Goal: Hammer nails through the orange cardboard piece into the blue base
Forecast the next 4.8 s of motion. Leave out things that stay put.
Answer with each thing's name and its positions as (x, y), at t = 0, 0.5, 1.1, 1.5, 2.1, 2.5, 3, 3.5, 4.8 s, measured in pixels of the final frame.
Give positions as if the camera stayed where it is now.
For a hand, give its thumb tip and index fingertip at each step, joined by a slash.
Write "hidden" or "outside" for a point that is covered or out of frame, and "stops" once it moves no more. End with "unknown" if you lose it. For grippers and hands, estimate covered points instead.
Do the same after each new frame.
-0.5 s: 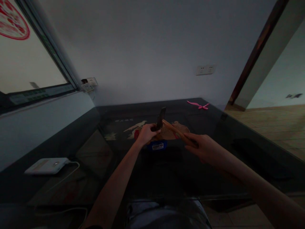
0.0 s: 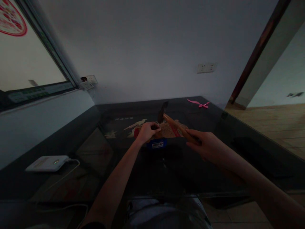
wooden-handled hammer: (183, 129) (184, 131) (204, 132) (207, 134) (204, 137) (204, 137) stops
left hand: (160, 130)/(159, 129) (160, 130)/(159, 129) (160, 129)/(160, 129) (160, 129)/(160, 128) (164, 159)/(166, 158) (162, 160)/(163, 160) (163, 156)/(165, 157) (162, 123)/(162, 123) (163, 128)/(162, 128)
right hand: (187, 144)/(181, 138) (188, 145)/(182, 139) (203, 143)/(202, 135) (206, 144)/(204, 138) (204, 146)/(201, 143) (203, 146)/(201, 144) stops

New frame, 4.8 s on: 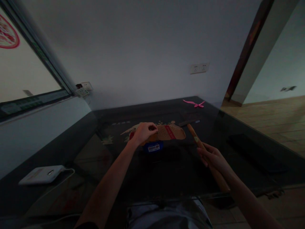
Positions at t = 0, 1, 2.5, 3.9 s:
wooden-handled hammer: (197, 140) (182, 124) (179, 132) (203, 133)
right hand: (196, 148)/(194, 144) (185, 139)/(179, 131) (184, 143)/(177, 136) (202, 143)/(200, 137)

